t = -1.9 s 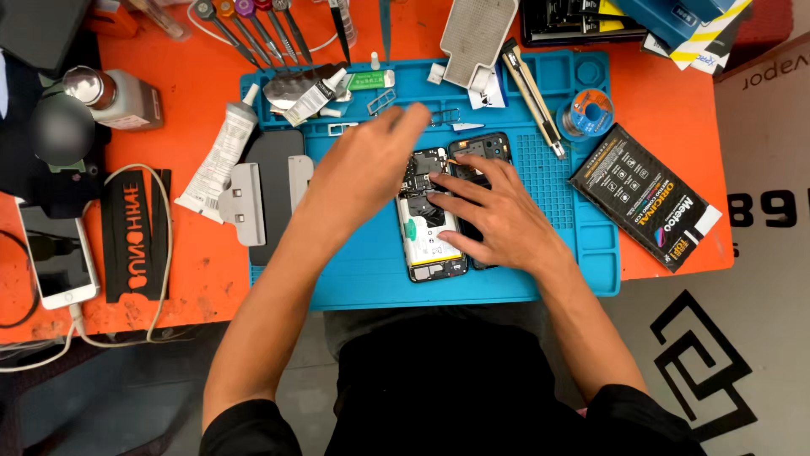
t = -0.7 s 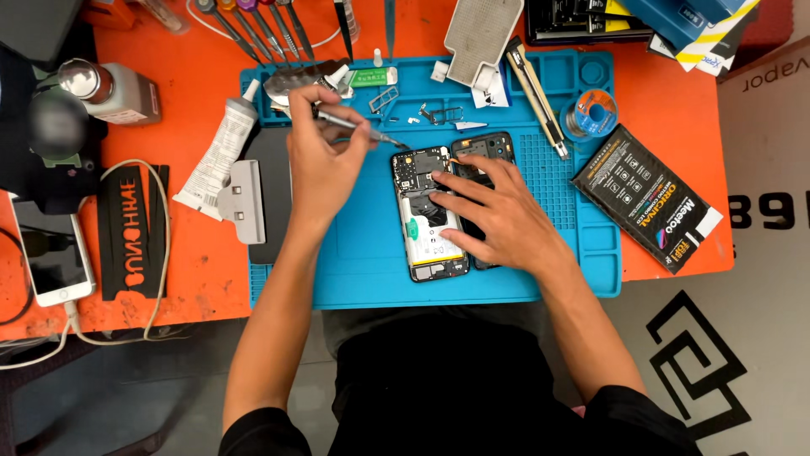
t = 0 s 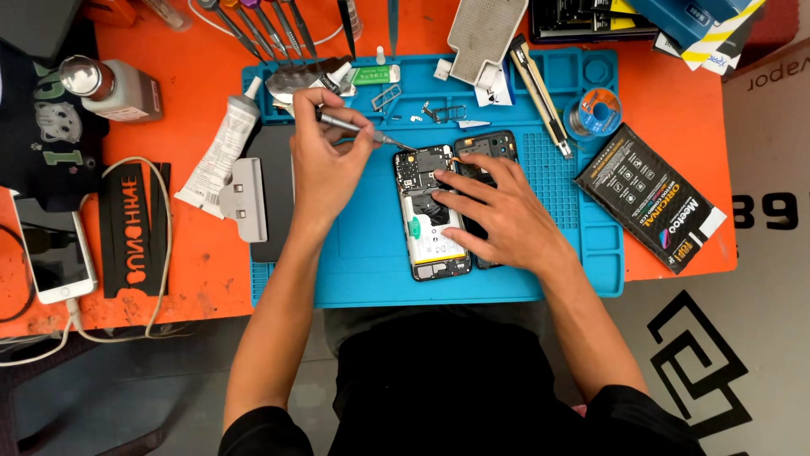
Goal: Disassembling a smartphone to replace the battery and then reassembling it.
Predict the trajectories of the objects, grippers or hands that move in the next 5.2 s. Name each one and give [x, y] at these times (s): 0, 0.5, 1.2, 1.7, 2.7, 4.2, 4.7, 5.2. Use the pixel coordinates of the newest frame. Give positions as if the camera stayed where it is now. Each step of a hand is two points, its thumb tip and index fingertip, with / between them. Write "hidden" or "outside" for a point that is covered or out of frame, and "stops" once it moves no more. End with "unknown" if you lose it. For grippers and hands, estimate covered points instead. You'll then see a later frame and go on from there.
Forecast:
left hand: [367, 130]/[338, 102] [379, 136]/[357, 111] [423, 133]/[426, 121] [424, 130]/[436, 120] [399, 140]/[427, 118] [414, 137]/[429, 127] [418, 142]/[426, 131] [420, 148]/[426, 140]
right hand: [441, 230]/[435, 197] [441, 230]/[435, 199] [440, 229]/[438, 199] [440, 231]/[437, 200] [441, 230]/[433, 193] [440, 229]/[437, 200] [441, 226]/[436, 196] [449, 207]/[444, 185]

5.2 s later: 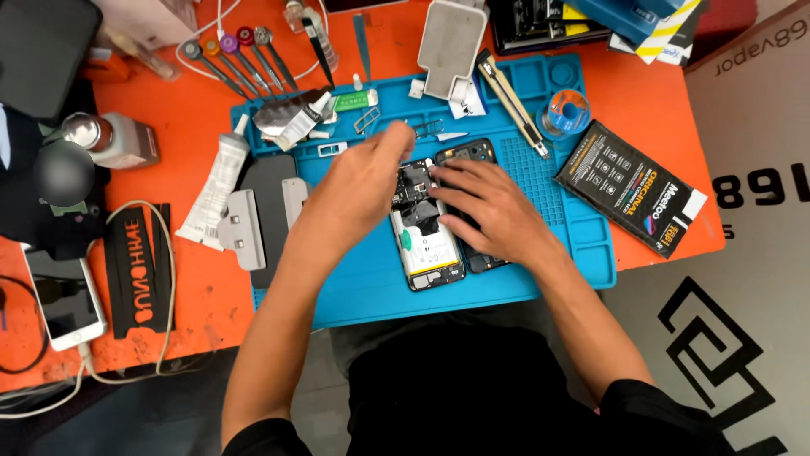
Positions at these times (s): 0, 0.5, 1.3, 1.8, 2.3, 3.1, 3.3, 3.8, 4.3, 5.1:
silver precision screwdriver: hidden [389, 144] [435, 201] [435, 204] [336, 169] [326, 175] [327, 176] [327, 176] [333, 177] [333, 173]
left hand: [401, 164]/[405, 157] [401, 164]/[408, 162] [437, 205]/[426, 184] [440, 208]/[420, 188] [339, 157]/[307, 150] [330, 165]/[299, 163] [330, 166]/[300, 164] [328, 167]/[299, 163] [337, 167]/[313, 162] [347, 179]/[323, 131]
right hand: [437, 217]/[430, 197] [441, 211]/[433, 193] [499, 166]/[478, 157] [489, 171]/[474, 161] [447, 188]/[438, 178] [408, 195]/[397, 178] stops

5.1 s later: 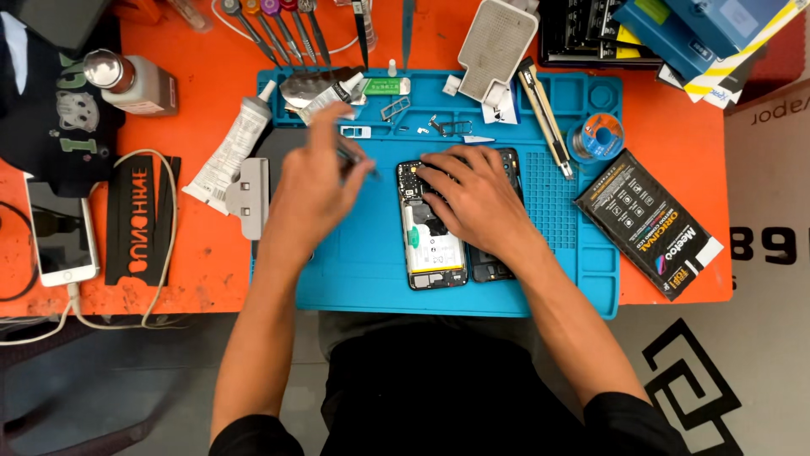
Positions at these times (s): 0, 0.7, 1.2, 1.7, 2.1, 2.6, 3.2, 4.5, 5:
silver precision screwdriver: [354, 157] [353, 149] [354, 144] [356, 138] [348, 140] [357, 142] [364, 143] hidden hidden
left hand: [367, 165]/[352, 113] [364, 147]/[327, 114] [372, 159]/[410, 134] [371, 147]/[363, 98] [366, 142]/[323, 100] [372, 143]/[332, 100] [384, 147]/[355, 107] [405, 150]/[405, 143] [404, 161]/[406, 147]
right hand: [426, 192]/[421, 177] [426, 193]/[421, 175] [427, 194]/[422, 176] [421, 193]/[417, 171] [419, 192]/[413, 170] [419, 190]/[410, 169] [419, 191]/[410, 167] [532, 214]/[528, 203] [494, 213]/[497, 210]

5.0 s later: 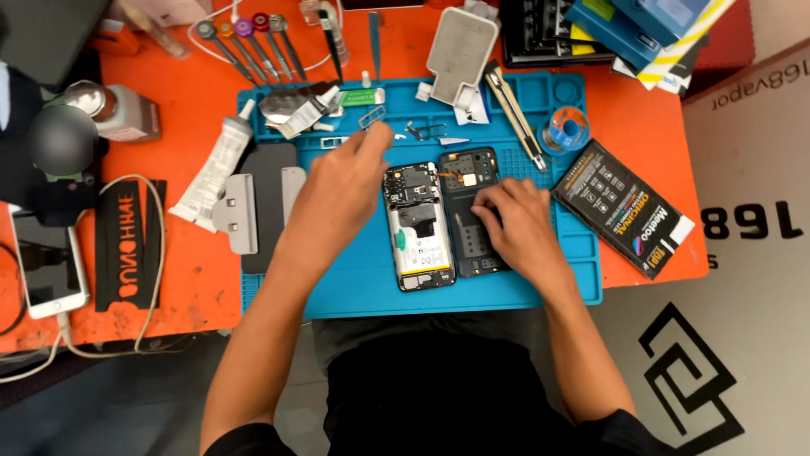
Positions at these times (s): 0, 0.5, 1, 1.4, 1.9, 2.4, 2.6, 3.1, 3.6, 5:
left hand: [383, 166]/[384, 152] [382, 165]/[382, 154] [367, 173]/[383, 172] [354, 169]/[370, 160] [361, 191]/[319, 177] [362, 193]/[320, 179] [362, 194]/[318, 180] [359, 196]/[316, 183] [365, 197]/[324, 183] [380, 176]/[381, 165]
right hand: [476, 211]/[478, 208] [485, 196]/[489, 182] [424, 182]/[424, 137] [429, 178]/[420, 155] [436, 180]/[427, 157] [426, 191]/[430, 155] [424, 191]/[430, 158] [424, 187]/[430, 158] [423, 188]/[429, 157] [525, 173]/[514, 158]

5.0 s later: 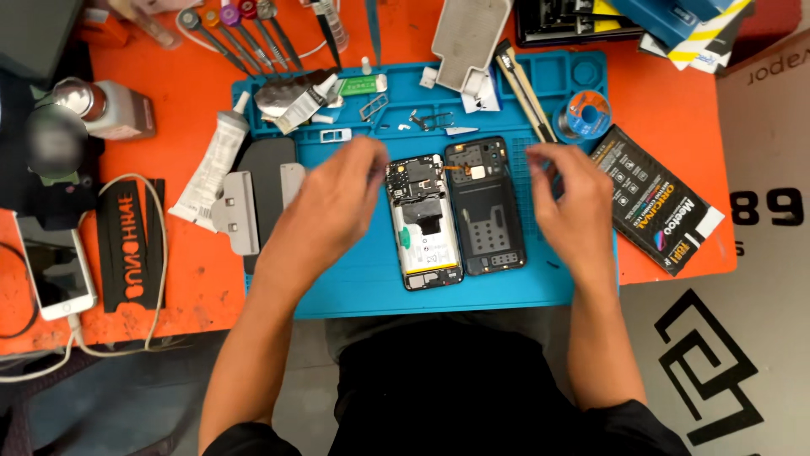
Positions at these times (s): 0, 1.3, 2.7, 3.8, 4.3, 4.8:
silver precision screwdriver: hidden hidden [337, 196] [337, 196] [338, 182] [375, 276]
left hand: [380, 176]/[381, 166] [371, 171]/[375, 158] [421, 281]/[403, 227] [426, 251]/[399, 212] [339, 194]/[329, 198] [389, 253]/[397, 267]
right hand: [538, 166]/[526, 151] [509, 171]/[507, 162] [449, 286]/[458, 264] [520, 220]/[538, 217] [518, 223]/[534, 217] [479, 242]/[476, 210]

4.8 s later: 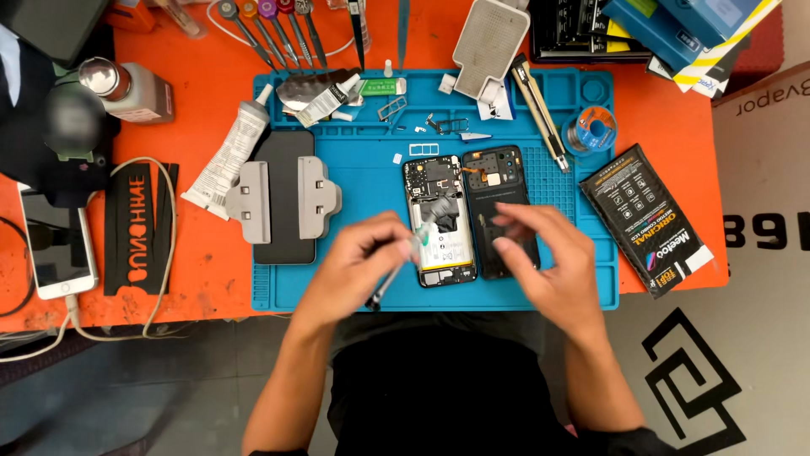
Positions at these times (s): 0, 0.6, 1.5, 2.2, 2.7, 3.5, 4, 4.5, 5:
silver precision screwdriver: [399, 263] [436, 258] [388, 244] [393, 260] [386, 190] [414, 155] stops
left hand: [411, 243]/[417, 258] [421, 263]/[427, 270] [393, 244]/[343, 209] [402, 259]/[352, 230] [388, 186]/[359, 168] [408, 152]/[389, 141] [412, 152]/[393, 144] stops
right hand: [497, 238]/[496, 208] [477, 245]/[480, 230] [483, 238]/[499, 204] [478, 249]/[503, 217] [474, 220]/[474, 208] [459, 232]/[454, 220] stops

